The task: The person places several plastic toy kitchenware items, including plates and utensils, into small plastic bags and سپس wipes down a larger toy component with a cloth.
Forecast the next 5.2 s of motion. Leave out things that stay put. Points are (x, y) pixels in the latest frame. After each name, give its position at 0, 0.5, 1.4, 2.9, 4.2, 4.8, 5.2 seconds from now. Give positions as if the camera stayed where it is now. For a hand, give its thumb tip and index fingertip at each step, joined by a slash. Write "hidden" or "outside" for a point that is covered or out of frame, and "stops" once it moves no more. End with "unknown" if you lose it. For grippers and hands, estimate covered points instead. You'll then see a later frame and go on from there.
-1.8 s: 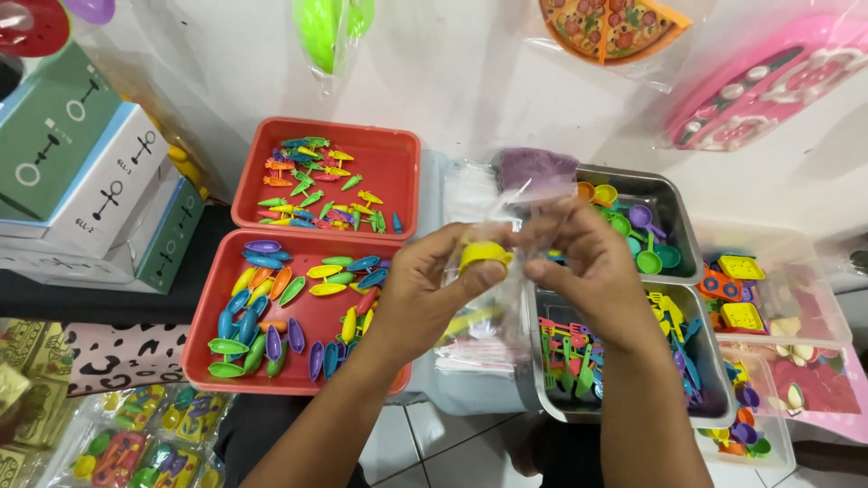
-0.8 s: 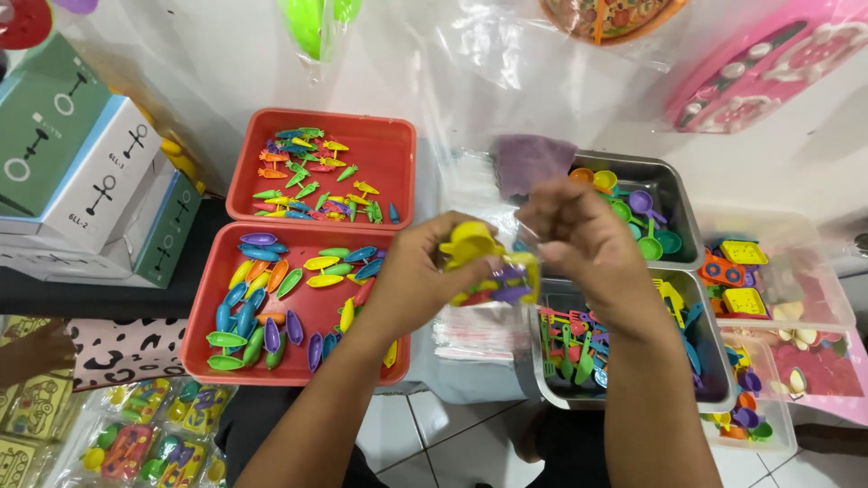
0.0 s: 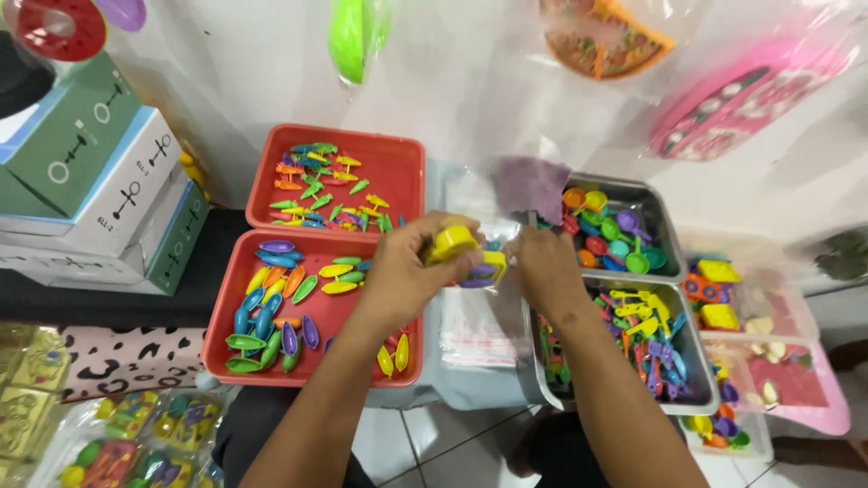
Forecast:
yellow and purple toy kitchen set: (469, 258) (467, 267) (485, 294) (518, 280) (527, 274) (540, 269) (540, 280)
clear plastic bag: hidden (531, 198) (638, 204) (526, 198) (527, 259) (533, 267) (540, 276)
left hand: (482, 262)/(475, 227) (484, 279)/(480, 246) (496, 303)/(502, 274) (513, 259)/(520, 248) (504, 256)/(507, 232) (511, 243)/(514, 242) (531, 262)/(534, 257)
right hand: (518, 257)/(518, 251) (538, 243)/(535, 228) (752, 202)/(784, 144) (552, 260)/(546, 251) (563, 275)/(568, 256) (567, 264)/(571, 260) (546, 295)/(553, 248)

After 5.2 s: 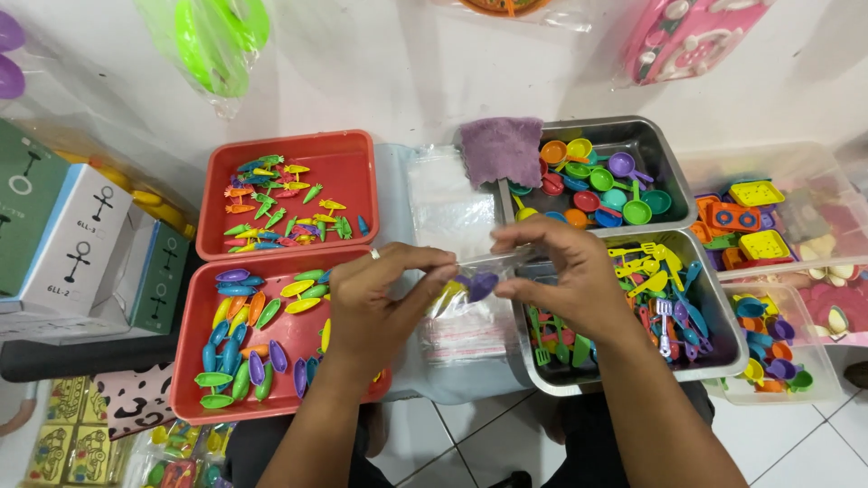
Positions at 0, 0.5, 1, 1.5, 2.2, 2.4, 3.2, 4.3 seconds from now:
yellow and purple toy kitchen set: (465, 287) (484, 286) (504, 293) (460, 250) (483, 242) (469, 256) (445, 316) (451, 333)
clear plastic bag: (475, 278) (486, 278) (510, 275) (449, 216) (483, 210) (472, 226) (437, 297) (452, 312)
left hand: (453, 267)/(453, 262) (482, 291)/(459, 228) (494, 319)/(486, 282) (450, 259)/(440, 236) (473, 299)/(457, 259) (442, 268)/(437, 222) (424, 292)/(416, 259) (432, 271)/(438, 264)
right hand: (491, 295)/(496, 239) (510, 268)/(512, 259) (581, 252)/(549, 203) (482, 300)/(488, 246) (498, 288)/(503, 240) (488, 302)/(489, 257) (468, 341)/(459, 304) (478, 365)/(465, 321)

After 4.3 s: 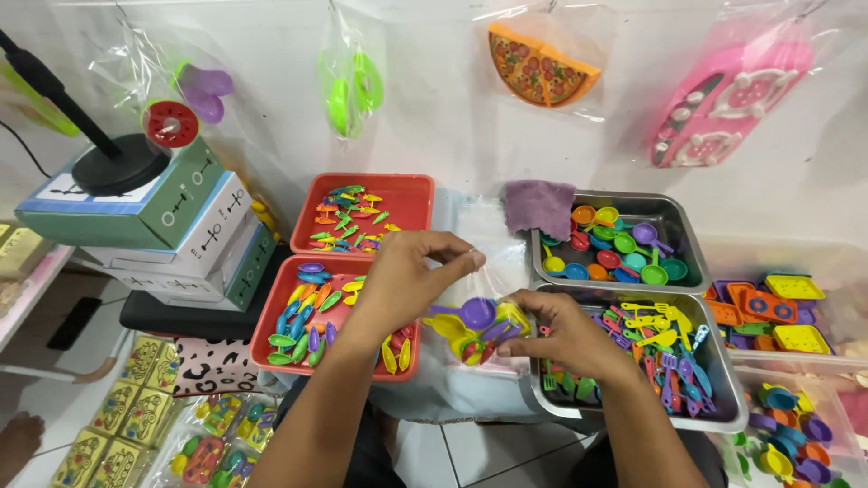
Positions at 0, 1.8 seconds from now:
yellow and purple toy kitchen set: (479, 329) outside
clear plastic bag: (481, 305) outside
left hand: (472, 265)/(476, 261) outside

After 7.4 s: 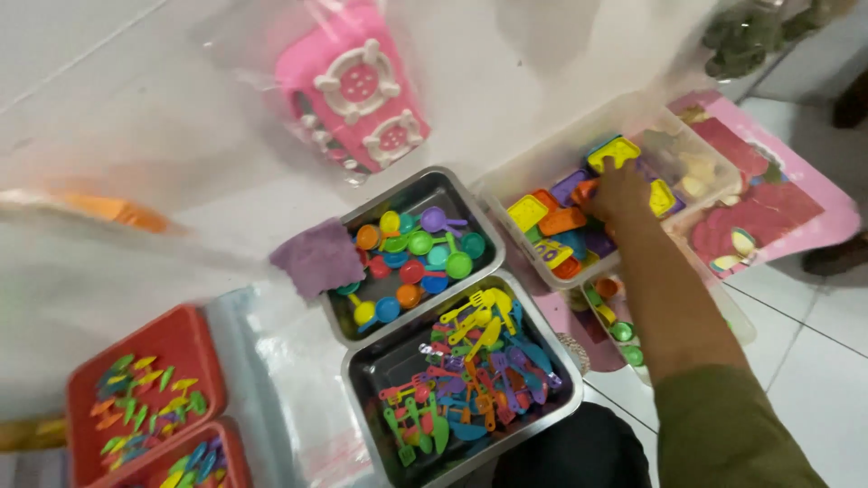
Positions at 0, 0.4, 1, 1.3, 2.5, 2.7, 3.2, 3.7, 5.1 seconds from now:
orange toy stove with blue burners: (587, 194) (607, 168) outside (157, 466) (221, 487) (219, 486) (210, 487) outside outside
purple cloth: (319, 258) (319, 258) (319, 258) (339, 250) (373, 384) (369, 386) (358, 380) (354, 382) (327, 408)
right hand: (583, 205)/(610, 164) (589, 193)/(625, 136) outside/(138, 472) (314, 343)/(288, 302) (285, 448)/(282, 444) (284, 448)/(279, 441) (281, 430)/(282, 426) (282, 442)/(286, 427) outside

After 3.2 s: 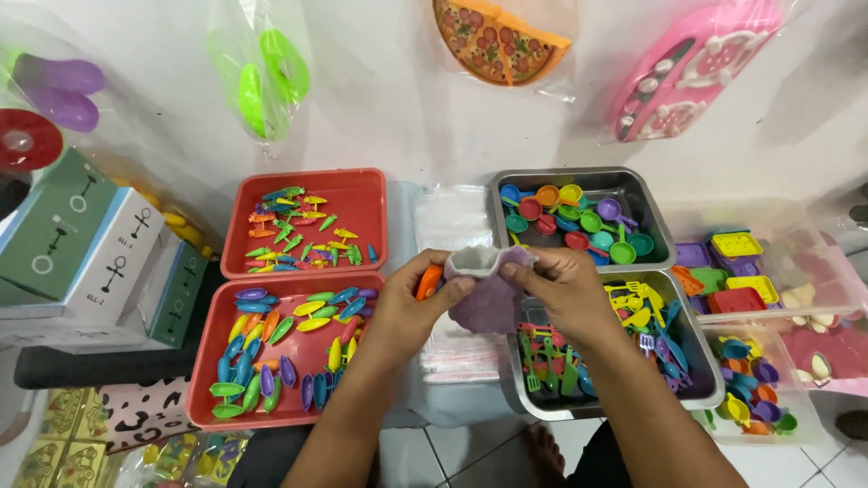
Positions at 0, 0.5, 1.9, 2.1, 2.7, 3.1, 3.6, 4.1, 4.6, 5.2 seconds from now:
orange toy stove with blue burners: (430, 283) (428, 283) (449, 317) (442, 316) (410, 280) (420, 282) (418, 266) (411, 281) stops
purple cloth: (486, 289) (483, 288) (473, 291) (469, 275) (457, 299) (470, 295) (461, 313) (497, 314) (489, 298) (456, 307)
left hand: (471, 286)/(466, 271) (473, 283)/(464, 275) (446, 256)/(469, 291) (407, 240)/(469, 277) (360, 233)/(433, 220) (382, 238)/(446, 224) (374, 248)/(442, 232) (409, 292)/(441, 239) (420, 277)/(455, 233) (371, 251)/(432, 221)
right hand: (503, 269)/(500, 267) (501, 278)/(503, 270) (476, 296)/(445, 276) (483, 289)/(455, 265) (475, 319)/(435, 284) (479, 309)/(438, 283) (468, 324)/(419, 295) (475, 325)/(465, 294) (450, 292)/(446, 286) (464, 324)/(431, 294)

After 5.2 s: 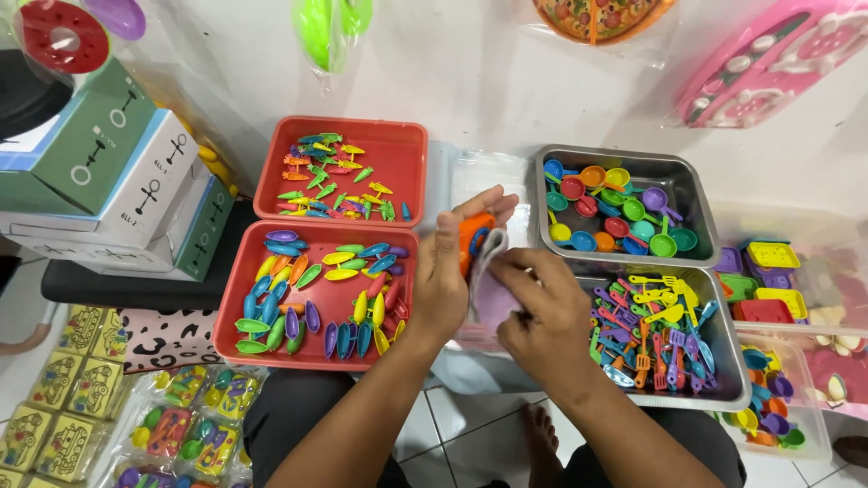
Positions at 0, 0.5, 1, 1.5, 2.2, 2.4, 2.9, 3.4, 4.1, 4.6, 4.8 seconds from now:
orange toy stove with blue burners: (472, 244) (440, 239) (452, 246) (448, 242) (433, 235) (429, 233) (456, 253) (481, 270) (437, 239) (455, 244) (444, 241)
purple cloth: (492, 285) (473, 312) (498, 288) (460, 315) (478, 276) (443, 298) (489, 264) (514, 242) (478, 271) (578, 240) (485, 283)
left hand: (439, 212)/(502, 188) (375, 210)/(456, 177) (380, 206)/(474, 179) (391, 205)/(477, 193) (433, 211)/(504, 207) (356, 205)/(444, 180) (448, 244)/(495, 192) (470, 213)/(494, 229) (388, 195)/(432, 179) (416, 194)/(455, 185) (398, 199)/(442, 190)
right hand: (518, 303)/(489, 267) (493, 302)/(457, 288) (480, 284)/(483, 269) (473, 337)/(453, 298) (467, 315)/(466, 274) (453, 334)/(443, 290) (499, 293)/(490, 246) (526, 270)/(506, 238) (483, 296)/(479, 275) (598, 228)/(603, 224) (488, 286)/(493, 275)

